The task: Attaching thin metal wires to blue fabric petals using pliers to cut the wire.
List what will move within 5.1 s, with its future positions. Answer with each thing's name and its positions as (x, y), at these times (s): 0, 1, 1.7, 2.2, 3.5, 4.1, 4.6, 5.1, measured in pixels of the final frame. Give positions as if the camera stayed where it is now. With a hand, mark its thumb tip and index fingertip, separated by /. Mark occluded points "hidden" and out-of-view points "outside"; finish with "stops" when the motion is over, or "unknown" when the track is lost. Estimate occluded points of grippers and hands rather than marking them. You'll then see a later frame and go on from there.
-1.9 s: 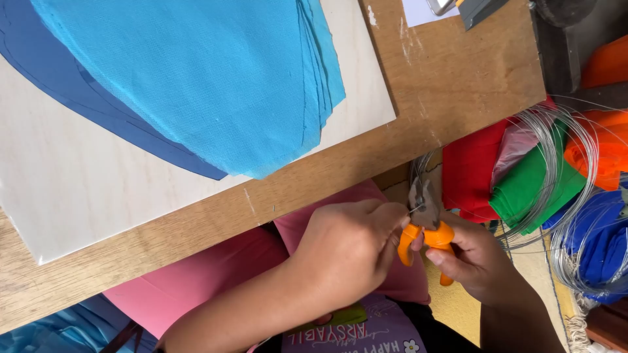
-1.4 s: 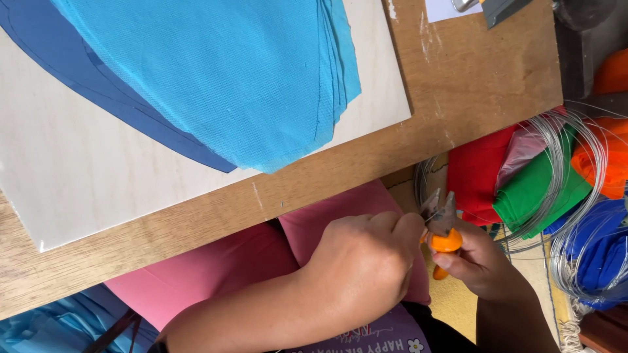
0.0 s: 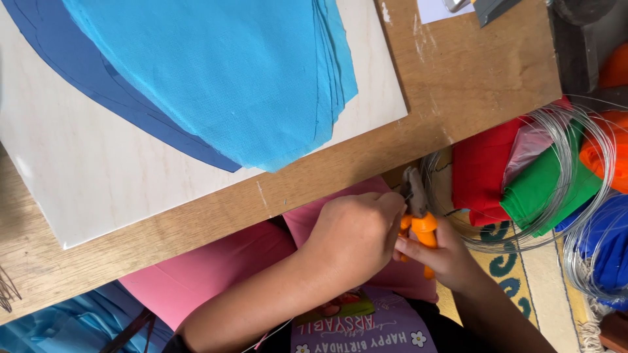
orange-handled pliers: (420, 218) (423, 202) (492, 262) (504, 220) (501, 105) stops
thin silver wire strands: (404, 200) (381, 207) (364, 272) (363, 269) (354, 227) (362, 217) (378, 149) (375, 145)
left hand: (395, 224)/(388, 224) (396, 202)/(400, 213) (442, 207)/(434, 226) (431, 198)/(424, 222) (441, 90)/(480, 38) (456, 74)/(479, 54) outside outside
right hand: (402, 245)/(395, 231) (408, 205)/(416, 194) (485, 292)/(439, 269) (501, 245)/(478, 203) (384, 170)/(368, 165) (387, 169)/(363, 162) (376, 153)/(360, 147) (383, 168)/(363, 163)

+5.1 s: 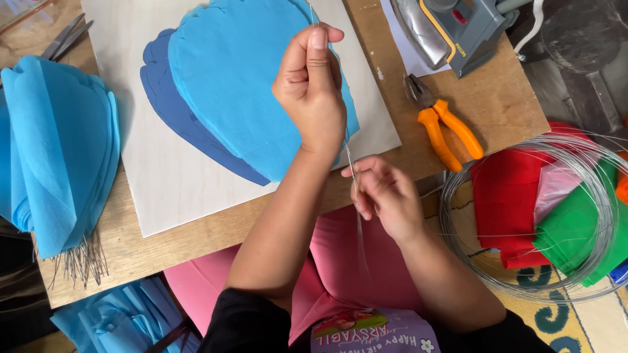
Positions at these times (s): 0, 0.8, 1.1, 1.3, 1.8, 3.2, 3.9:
thin silver wire strands: (348, 152) (360, 153) (353, 154) (354, 159) (355, 161) (359, 171) (359, 158)
left hand: (318, 38)/(339, 36) (342, 75)/(364, 66) (315, 74)/(336, 73) (314, 76)/(335, 77) (318, 77)/(342, 78) (325, 88)/(346, 85) (313, 86)/(335, 93)
right hand: (365, 175)/(350, 173) (365, 181)/(364, 182) (371, 201)/(370, 187) (376, 224)/(392, 212) (367, 223)/(368, 215) (370, 226)/(374, 233) (367, 178)/(371, 148)

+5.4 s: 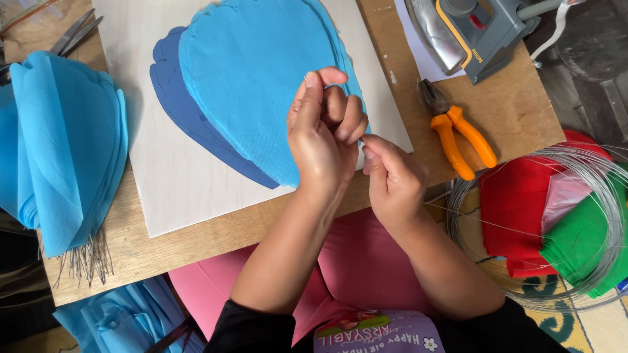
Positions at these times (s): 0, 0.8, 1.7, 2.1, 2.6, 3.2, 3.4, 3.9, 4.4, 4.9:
orange-handled pliers: (451, 126) (451, 126) (451, 126) (451, 126) (451, 126) (451, 126) (451, 126) (451, 126) (451, 126) (439, 118)
thin silver wire strands: (361, 141) (372, 126) (342, 96) (344, 87) (308, 92) (301, 106) (286, 136) (291, 148) (300, 153) (296, 152)
left hand: (309, 75)/(342, 78) (373, 112)/(378, 122) (363, 111)/(363, 123) (365, 103)/(366, 118) (368, 126)/(372, 141) (357, 131)/(363, 140) (379, 149)/(378, 164) (398, 165)/(398, 170) (402, 171)/(401, 171) (395, 172)/(394, 175)
right hand: (370, 145)/(356, 135) (384, 132)/(376, 137) (369, 138)/(360, 140) (373, 141)/(363, 145) (381, 153)/(372, 160) (405, 153)/(393, 157) (402, 160)/(392, 163) (415, 163)/(405, 169) (413, 174)/(410, 181) (444, 138)/(454, 126)

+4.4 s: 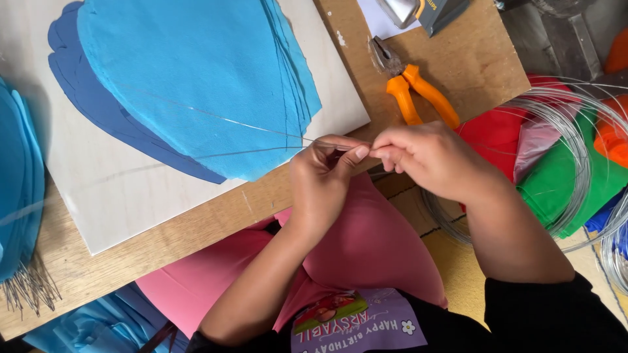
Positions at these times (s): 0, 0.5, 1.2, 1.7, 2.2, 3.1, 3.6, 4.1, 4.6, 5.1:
orange-handled pliers: (407, 83) (404, 77) (423, 208) (418, 191) (397, 177) (400, 179) (396, 180) (391, 176) (402, 182) (403, 179)
thin silver wire strands: (245, 139) (240, 139) (240, 148) (250, 167) (245, 162) (241, 172) (244, 177) (243, 172) stops
left hand: (366, 147)/(366, 147) (359, 150)/(358, 153) (372, 147)/(371, 145) (379, 151)/(380, 148) (381, 149)/(384, 155) (377, 146)/(382, 151) (375, 145)/(380, 150) (374, 147)/(381, 154) (376, 145)/(386, 153) (377, 144)/(386, 153)
right hand: (380, 149)/(377, 157) (414, 98)/(424, 83) (427, 224)/(423, 241) (424, 216)/(421, 229) (399, 199)/(402, 221) (402, 203)/(398, 215) (396, 202)/(396, 215) (389, 191)/(398, 212) (398, 202)/(407, 216) (401, 202)/(408, 214)

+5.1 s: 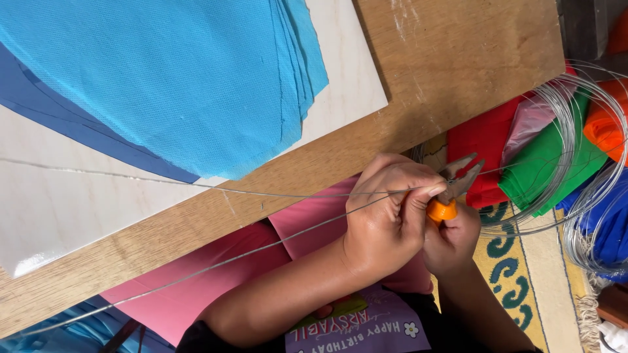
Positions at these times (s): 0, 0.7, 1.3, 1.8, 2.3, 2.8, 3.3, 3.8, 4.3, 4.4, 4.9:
orange-handled pliers: (443, 205) (443, 205) (443, 204) (447, 213) (450, 211) (454, 236) (465, 253) (472, 254) (443, 52) (479, 47) (553, 85)
thin silver wire strands: (260, 216) (270, 228) (255, 214) (294, 226) (252, 233) (245, 13) stops
left hand: (435, 176)/(444, 186) (431, 179)/(443, 185) (435, 172)/(442, 181) (451, 187)/(453, 195) (458, 206)/(462, 216) (396, 132)/(397, 147) (494, 223)/(495, 227) (503, 199)/(496, 202) (441, 221)/(441, 219) (436, 214)/(440, 214) (366, 213)/(362, 213)
right hand: (421, 214)/(426, 228) (419, 202)/(425, 223) (401, 203)/(424, 170) (407, 218)/(417, 223) (427, 209)/(431, 218) (415, 229)/(412, 240) (422, 253)/(434, 226) (434, 260)/(458, 240) (415, 53)/(447, 42) (453, 65)/(476, 30) outside

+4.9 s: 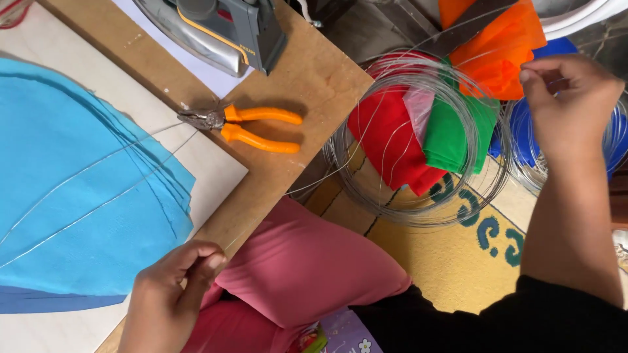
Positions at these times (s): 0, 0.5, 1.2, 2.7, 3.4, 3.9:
coil of silver wire: (417, 139) (417, 139) (407, 146) (407, 141) (400, 145) (408, 148)
left hand: (221, 263)/(223, 264) (228, 304)/(232, 307) (356, 243)/(356, 220) (419, 115)/(419, 117) (422, 114)/(422, 118) (433, 113)/(440, 87)
right hand: (530, 71)/(530, 66) (466, 84)/(459, 71) (471, 110)/(466, 109) (468, 140)/(474, 152) (485, 136)/(480, 141) (457, 92)/(454, 93)

